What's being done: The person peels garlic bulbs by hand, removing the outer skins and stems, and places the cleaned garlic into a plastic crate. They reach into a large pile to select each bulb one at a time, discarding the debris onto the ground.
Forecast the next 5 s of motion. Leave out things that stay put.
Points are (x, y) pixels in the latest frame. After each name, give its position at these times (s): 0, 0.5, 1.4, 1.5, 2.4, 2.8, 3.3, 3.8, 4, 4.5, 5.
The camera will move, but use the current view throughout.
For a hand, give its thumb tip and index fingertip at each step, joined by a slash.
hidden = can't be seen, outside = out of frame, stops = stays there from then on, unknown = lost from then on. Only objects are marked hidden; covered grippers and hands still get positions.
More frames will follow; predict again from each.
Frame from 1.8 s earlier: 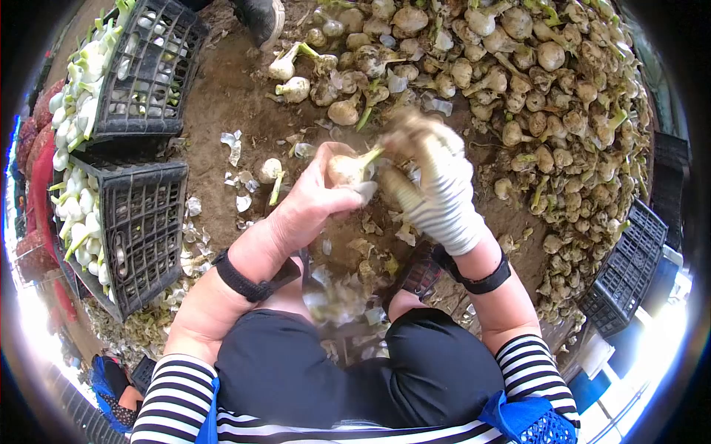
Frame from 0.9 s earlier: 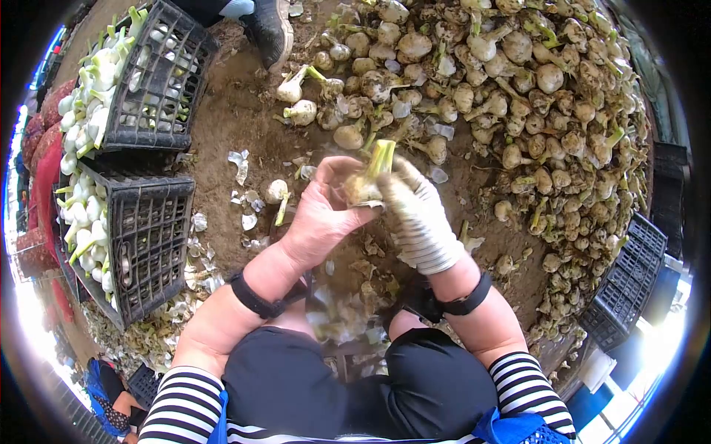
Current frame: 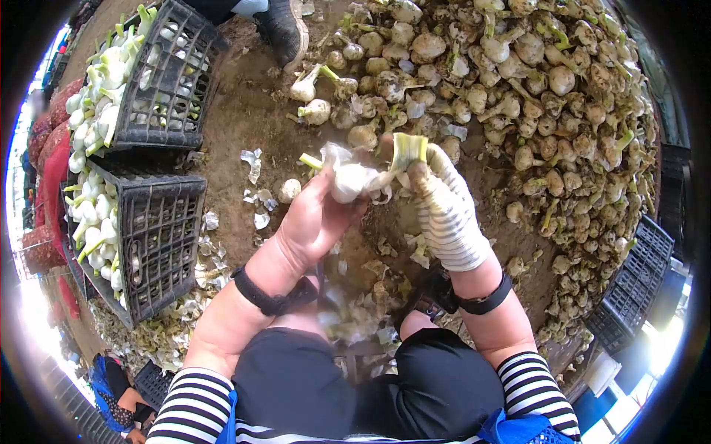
garlic bulb with green stem: (350, 181) (347, 177) (362, 171) (368, 170) (311, 165) hidden hidden hidden hidden hidden hidden
garlic bulb with dry husk: hidden hidden hidden hidden hidden hidden (393, 199) (369, 202) (374, 208) (379, 204) (378, 196)
left hand: (324, 156)/(363, 150) (329, 163)/(344, 132) (339, 173)/(347, 159) (346, 178)/(349, 160) (282, 177)/(280, 157) (75, 261)/(61, 248) (402, 222)/(392, 164) (371, 220)/(372, 177) (381, 222)/(376, 181) (382, 189)/(387, 183) (381, 204)/(380, 172)
right hand: (416, 154)/(401, 150) (375, 191)/(378, 170) (429, 151)/(429, 133) (387, 185)/(400, 154) (359, 208)/(360, 196) (442, 158)/(445, 127) (409, 191)/(405, 172) (413, 183)/(427, 130) (408, 215)/(387, 178) (402, 208)/(385, 168) (402, 175)/(390, 173)

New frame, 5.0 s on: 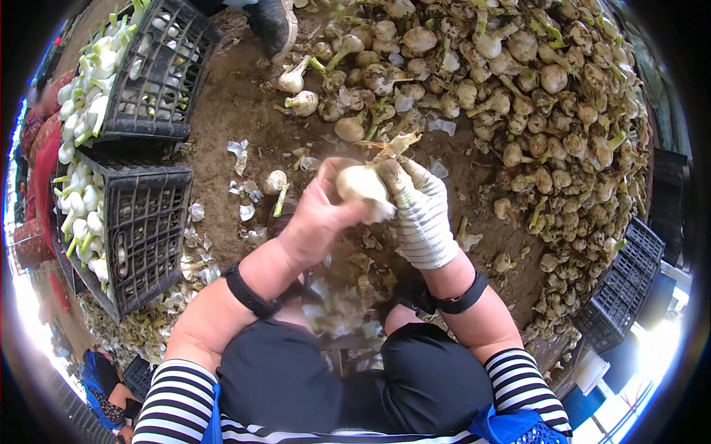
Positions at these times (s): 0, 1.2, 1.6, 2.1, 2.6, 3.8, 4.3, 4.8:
garlic bulb with dry husk: (361, 186) (319, 175) (334, 181) (293, 149) (120, 81) hidden hidden hidden
garlic bulb with long green stem: (274, 182) (274, 182) (274, 182) (274, 182) (274, 182) (387, 180) (369, 190) (366, 212)
left hand: (363, 194)/(364, 163) (296, 146)/(332, 148) (304, 153)/(338, 140) (260, 136)/(294, 119) (94, 97)/(113, 76) (379, 151)/(404, 153) (374, 189)/(385, 170) (362, 179)/(394, 178)
right hand: (386, 166)/(374, 164) (413, 146)/(385, 138) (360, 179)/(368, 176) (410, 138)/(401, 125) (366, 216)/(366, 225) (391, 189)/(403, 153) (444, 185)/(464, 141) (383, 203)/(400, 149)

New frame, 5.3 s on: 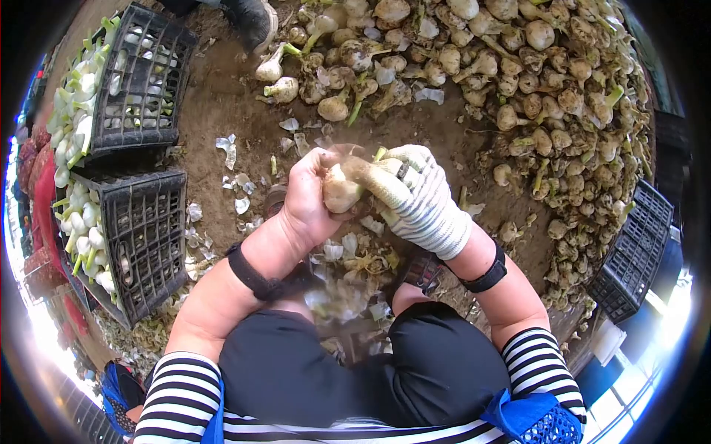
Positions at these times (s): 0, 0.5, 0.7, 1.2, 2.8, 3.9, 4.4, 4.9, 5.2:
garlic bulb with long green stem: (341, 190) (340, 188) (349, 187) (359, 154) (318, 156) (298, 141) (300, 134) (188, 144) hidden
left hand: (329, 153)/(361, 149) (328, 155)/(356, 154) (341, 155)/(358, 149) (349, 145)/(367, 147) (295, 124)/(340, 123) (282, 125)/(310, 118) (274, 122)/(306, 113) (162, 169)/(169, 154) (91, 219)/(67, 206)
right hand: (374, 203)/(353, 167) (371, 199)/(354, 160) (378, 194)/(358, 147) (381, 144)/(403, 95) (363, 178)/(357, 117) (340, 181)/(330, 131) (338, 124)/(342, 104) (318, 156)/(311, 150) (366, 118)/(372, 85)

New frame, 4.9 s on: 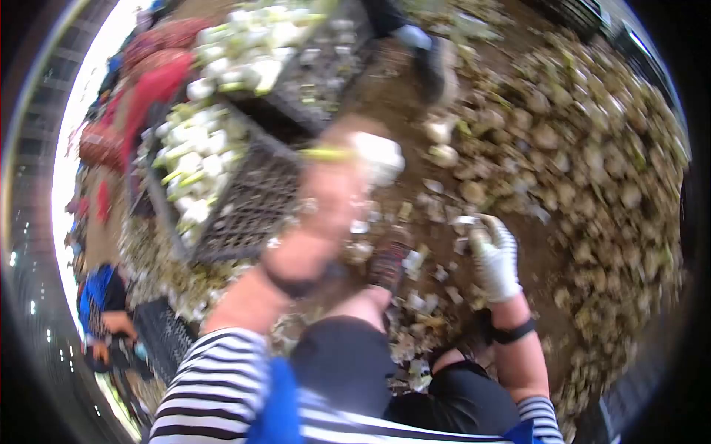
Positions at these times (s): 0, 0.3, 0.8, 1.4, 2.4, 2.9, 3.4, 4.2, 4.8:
garlic bulb with thick green stem: (474, 193) (474, 193) (457, 209) (478, 234) (484, 234) (486, 230) (488, 228) (475, 259) (467, 229)
left hand: (353, 165)/(362, 157) (234, 151)/(220, 121) (488, 221)/(481, 194) (503, 257)/(507, 216) (512, 260)/(508, 219) (511, 251)/(509, 214) (500, 209)/(507, 220) (495, 240)/(502, 235) (474, 204)/(483, 209)
right hand: (474, 230)/(469, 222) (502, 216)/(517, 193) (494, 246)/(508, 221) (520, 258)/(542, 222) (548, 239)/(529, 221) (539, 233)/(526, 219) (527, 233)/(519, 226) (556, 246)/(536, 233) (471, 275)/(477, 273)

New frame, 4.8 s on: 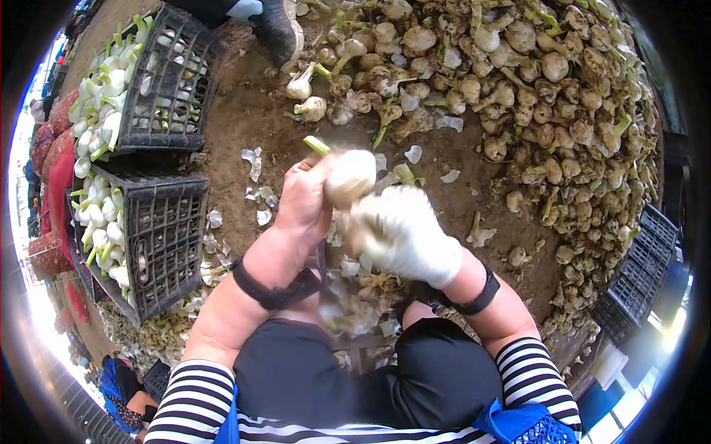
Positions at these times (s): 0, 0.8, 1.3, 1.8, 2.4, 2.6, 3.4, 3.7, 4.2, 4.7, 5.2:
garlic bulb with thick green stem: (350, 176) (339, 153) hidden hidden hidden hidden hidden hidden hidden hidden hidden
garlic bulb with pale green stem: hidden hidden hidden (395, 181) (423, 202) (412, 204) (439, 215) (442, 200) (425, 203) (457, 218) (470, 220)
left hand: (329, 151)/(347, 149) (308, 153)/(317, 143) (90, 217)/(75, 198) (411, 206)/(401, 153) (426, 229)/(428, 169) (416, 232)/(420, 178) (454, 244)/(439, 185) (443, 197)/(448, 178) (427, 198)/(441, 173) (456, 241)/(450, 199) (465, 236)/(466, 221)
right hand: (340, 239)/(350, 232) (383, 127)/(368, 127) (497, 142)/(512, 138) (486, 166)/(496, 141) (448, 217)/(443, 184) (437, 222)/(427, 186) (471, 203)/(447, 191) (467, 201)/(472, 188) (495, 188)/(500, 180) (485, 231)/(483, 216) (508, 217)/(501, 211)

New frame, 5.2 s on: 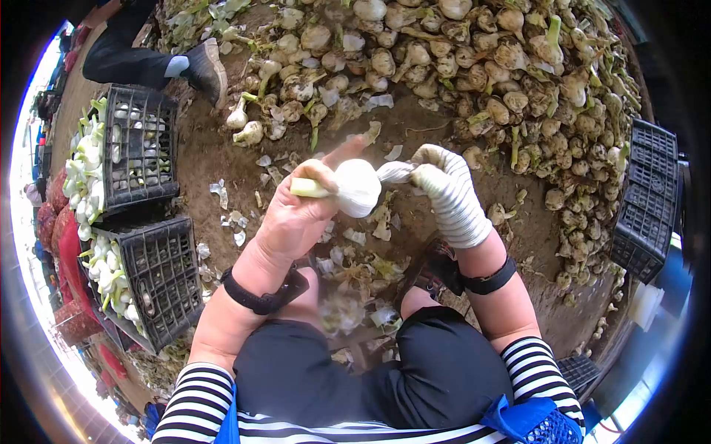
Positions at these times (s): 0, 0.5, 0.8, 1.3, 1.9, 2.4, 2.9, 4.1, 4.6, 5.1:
garlic bulb with pale green stem: (355, 186) (377, 174) (390, 210) (387, 215) (350, 189) (313, 191) (275, 212) hidden hidden hidden
left hand: (342, 203)/(333, 188) (353, 211)/(351, 134) (367, 219)/(369, 193) (361, 219)/(367, 202) (335, 186)/(353, 154) (339, 222)/(296, 135) (292, 223)/(255, 163) (352, 189)/(356, 190) (348, 198)/(343, 154) (338, 204)/(337, 153)
right hand: (414, 170)/(407, 167) (391, 187)/(385, 154) (392, 226)/(387, 183) (388, 229)/(386, 193) (360, 212)/(355, 162) (370, 134)/(368, 123) (331, 190)/(330, 187) (477, 163)/(483, 146) (409, 154)/(405, 111) (372, 188)/(348, 144)

